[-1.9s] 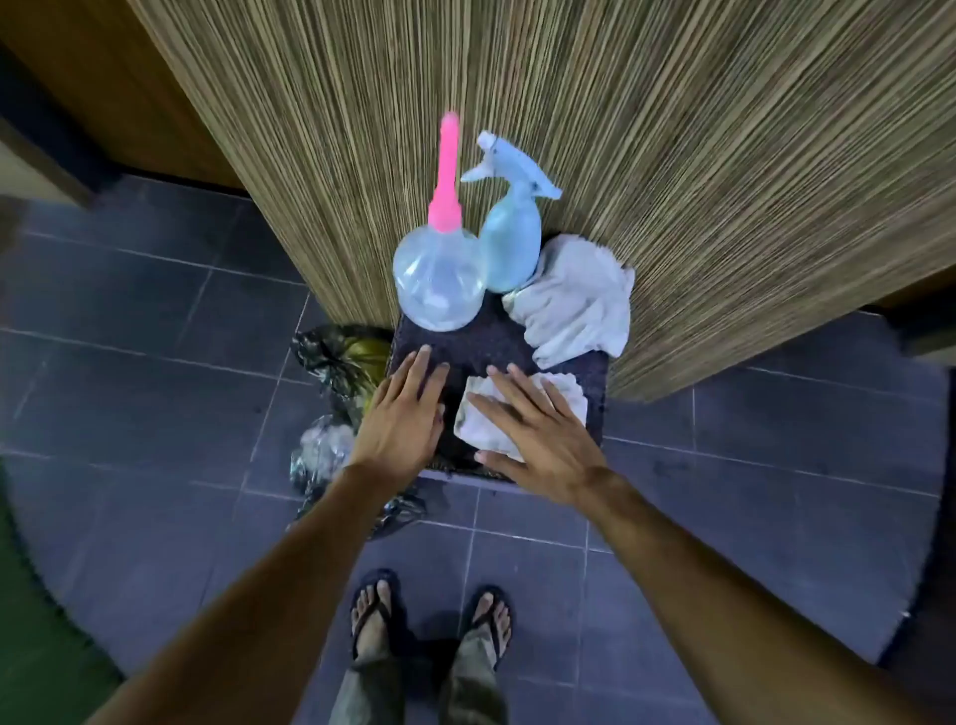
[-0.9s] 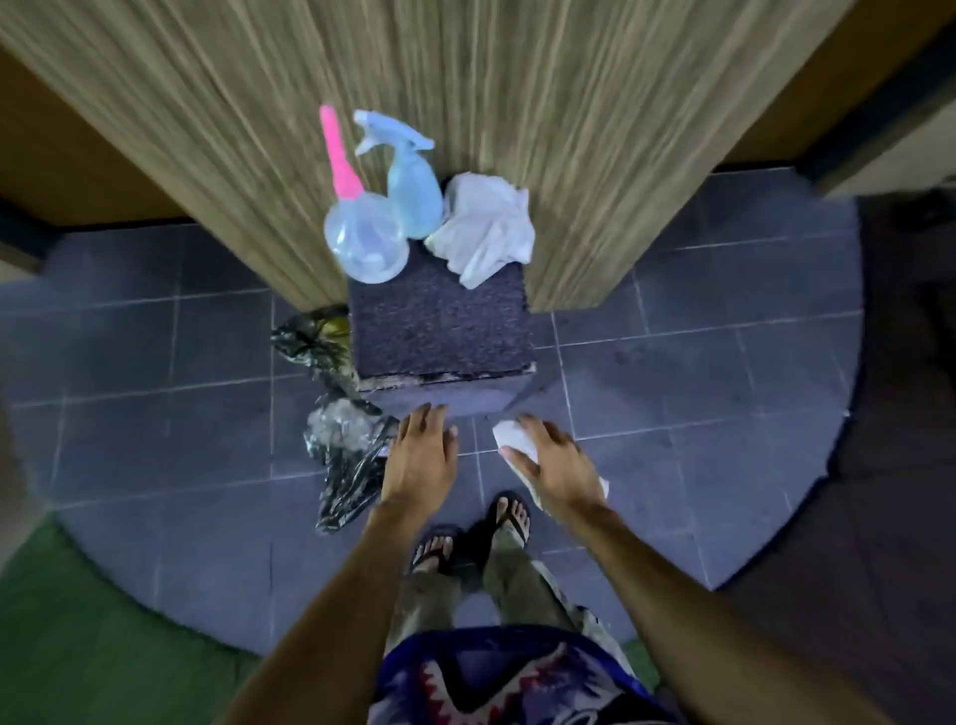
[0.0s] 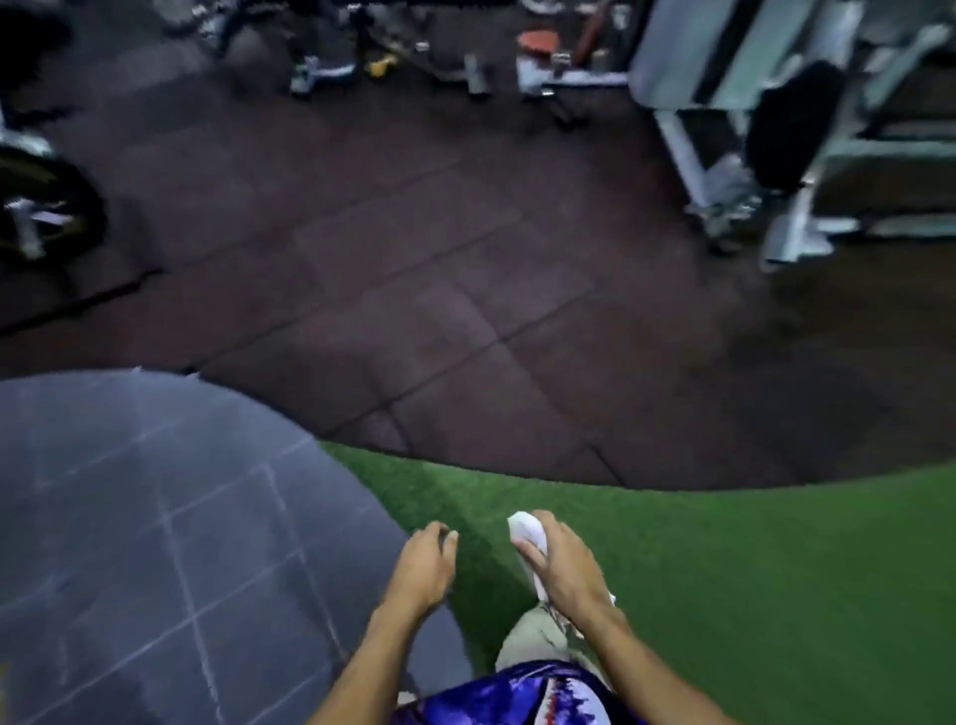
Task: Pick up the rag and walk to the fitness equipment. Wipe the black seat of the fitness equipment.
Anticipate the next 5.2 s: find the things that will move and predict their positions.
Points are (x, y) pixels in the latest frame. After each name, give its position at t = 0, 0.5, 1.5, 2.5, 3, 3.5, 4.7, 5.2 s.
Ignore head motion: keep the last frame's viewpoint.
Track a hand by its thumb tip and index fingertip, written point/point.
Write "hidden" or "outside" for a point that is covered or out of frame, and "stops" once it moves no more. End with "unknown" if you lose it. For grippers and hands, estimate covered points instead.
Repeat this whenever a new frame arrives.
folded white rag: (541, 553) (826, 515) outside outside outside outside (890, 84) (859, 93)
left hand: (452, 534)/(448, 539) (772, 453)/(756, 462) outside outside outside outside (920, 97)/(910, 103) (914, 101)/(905, 104)
right hand: (513, 536)/(524, 516) (816, 478)/(821, 482) outside outside outside outside (894, 84)/(869, 88) (856, 89)/(842, 86)

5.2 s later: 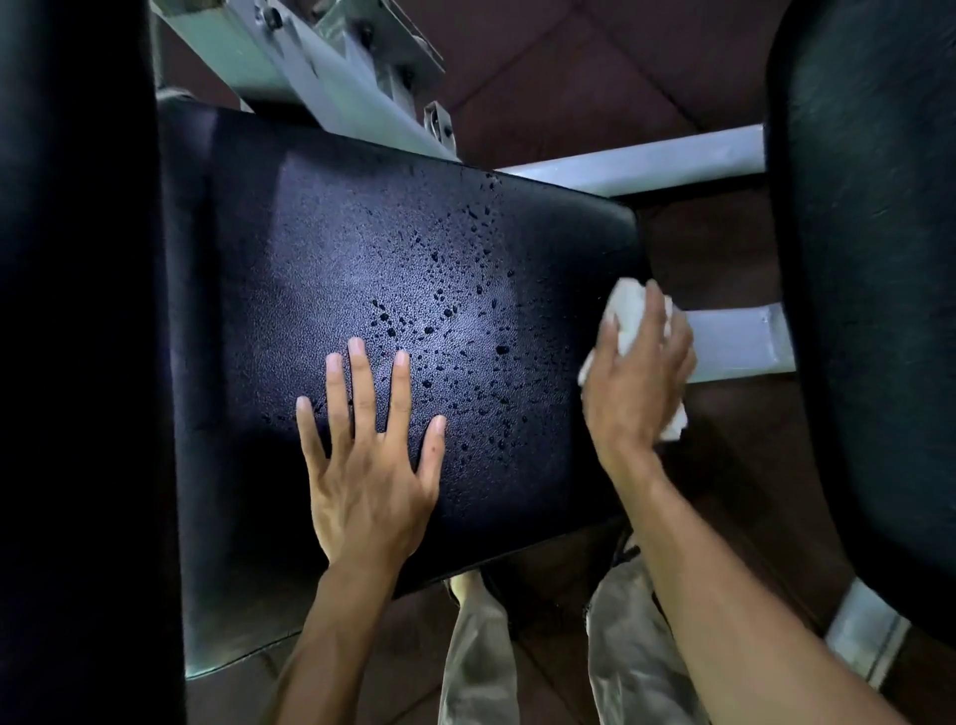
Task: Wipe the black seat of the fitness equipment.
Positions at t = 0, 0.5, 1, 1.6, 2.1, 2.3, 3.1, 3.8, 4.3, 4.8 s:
folded white rag: (633, 359) (620, 419) (539, 406) (500, 314) (515, 200) (457, 296) (532, 380) (494, 408) (512, 396) (338, 389)
left hand: (435, 424)/(392, 360) (434, 427)/(394, 360) (432, 427)/(392, 360) (429, 429)/(392, 361) (428, 428)/(391, 363) (427, 428)/(390, 363) (427, 432)/(389, 366) (424, 425)/(389, 365) (551, 404)/(522, 355) (375, 374)/(340, 331)
right hand: (613, 314)/(648, 284) (588, 417)/(603, 370) (502, 423)/(508, 376) (459, 329)/(465, 287) (466, 154)/(489, 134) (412, 312)/(417, 267) (496, 393)/(498, 345) (495, 379)/(511, 324) (605, 343)/(597, 302) (569, 353)/(595, 305)

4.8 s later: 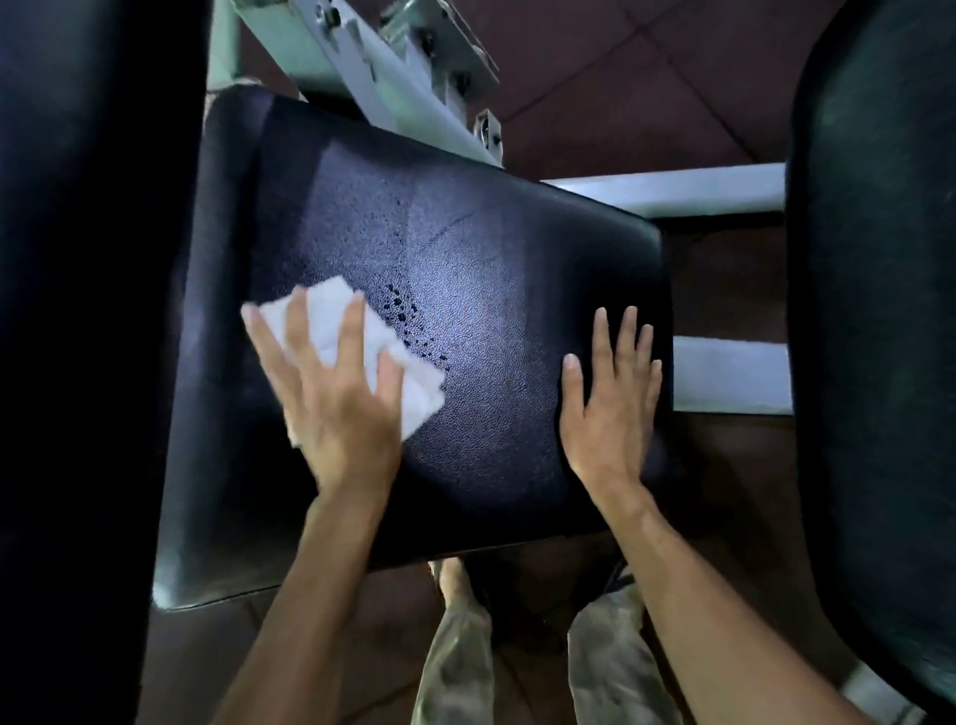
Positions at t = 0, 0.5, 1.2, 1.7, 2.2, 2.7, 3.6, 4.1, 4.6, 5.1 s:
folded white rag: (347, 362) (394, 424) (380, 355) (456, 303) (368, 259) (390, 267) (472, 273) (476, 407) (478, 402) (607, 426)
left hand: (382, 352)/(356, 308) (429, 438)/(417, 391) (410, 352)/(396, 331) (494, 304)/(487, 279) (417, 234)/(394, 233) (434, 242)/(413, 198) (509, 272)/(504, 259) (403, 331)/(387, 292) (395, 326)/(374, 278) (407, 331)/(393, 280)
right hand: (575, 359)/(609, 316) (576, 361)/(608, 316) (576, 364)/(608, 316) (577, 363)/(609, 315) (578, 360)/(611, 314) (576, 363)/(608, 315) (577, 361)/(608, 315) (541, 361)/(567, 316) (438, 405)/(500, 347) (601, 408)/(648, 366)

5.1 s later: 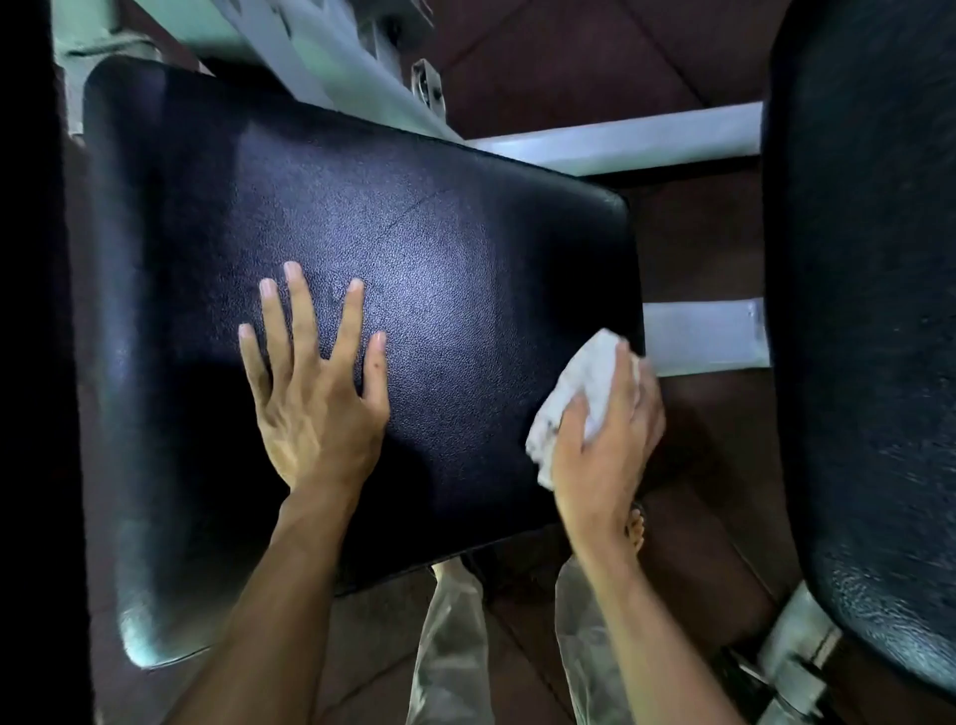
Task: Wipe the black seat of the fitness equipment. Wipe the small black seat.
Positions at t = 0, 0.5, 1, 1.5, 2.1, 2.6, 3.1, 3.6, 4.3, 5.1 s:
folded white rag: (586, 411) (540, 378) (516, 287) (528, 371) (630, 714) outside outside outside outside outside
left hand: (368, 337)/(345, 282) (371, 337)/(346, 282) (371, 337)/(345, 281) (371, 335)/(346, 283) (557, 646)/(542, 562) outside outside outside outside outside
right hand: (578, 393)/(621, 346) (503, 379)/(519, 326) (478, 281)/(487, 229) (471, 363)/(508, 309) (618, 687)/(658, 618) outside outside outside outside outside

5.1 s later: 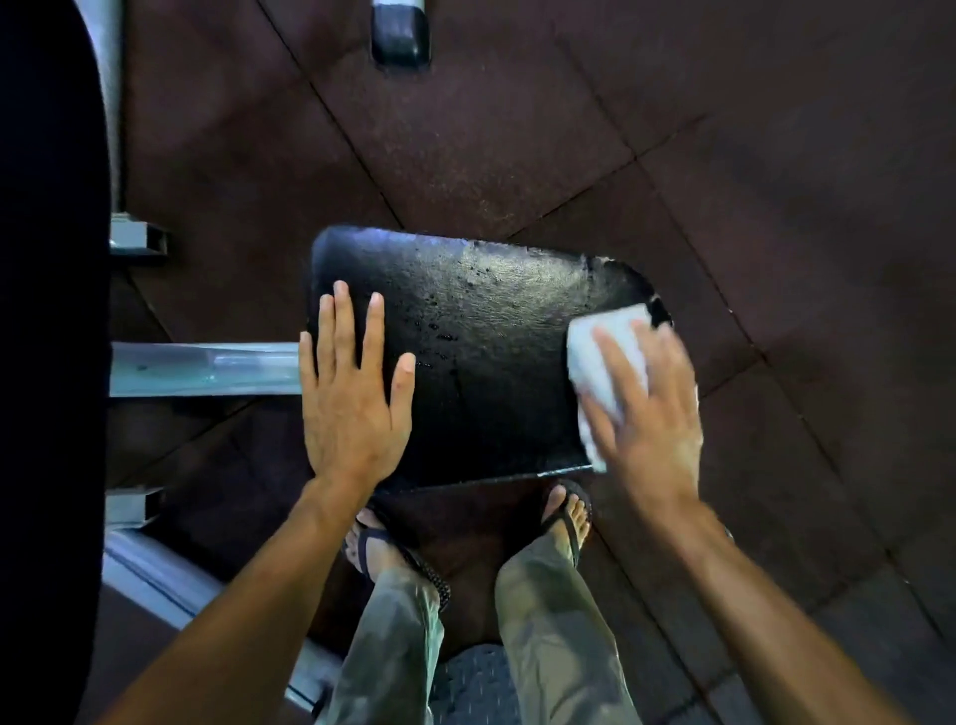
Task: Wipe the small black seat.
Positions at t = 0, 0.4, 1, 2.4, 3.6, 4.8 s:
folded white rag: (618, 381) (529, 428) (552, 417) (479, 336) (500, 387) (570, 393)
left hand: (400, 357)/(368, 301) (390, 354)/(366, 298) (392, 355)/(366, 298) (508, 345)/(507, 295) (536, 397)/(535, 344) (408, 351)/(395, 296)
right hand: (584, 387)/(603, 331) (494, 467)/(477, 411) (503, 435)/(516, 374) (571, 334)/(580, 289) (596, 341)/(594, 290) (527, 419)/(528, 365)

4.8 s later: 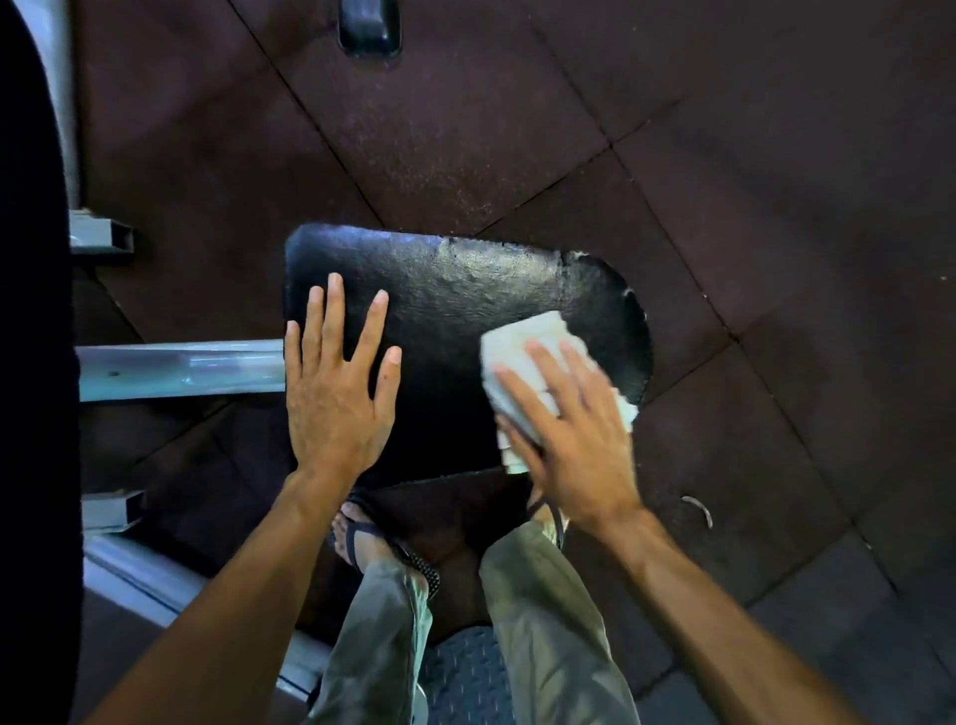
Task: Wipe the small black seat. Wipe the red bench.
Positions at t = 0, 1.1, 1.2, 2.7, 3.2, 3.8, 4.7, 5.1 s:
folded white rag: (547, 386) (539, 398) (566, 480) outside outside outside outside outside
left hand: (387, 350)/(372, 294) (414, 383)/(399, 339) (470, 457)/(447, 413) outside outside outside stops
right hand: (506, 412)/(505, 360) (502, 397)/(513, 336) (540, 460)/(561, 396) outside outside outside outside outside

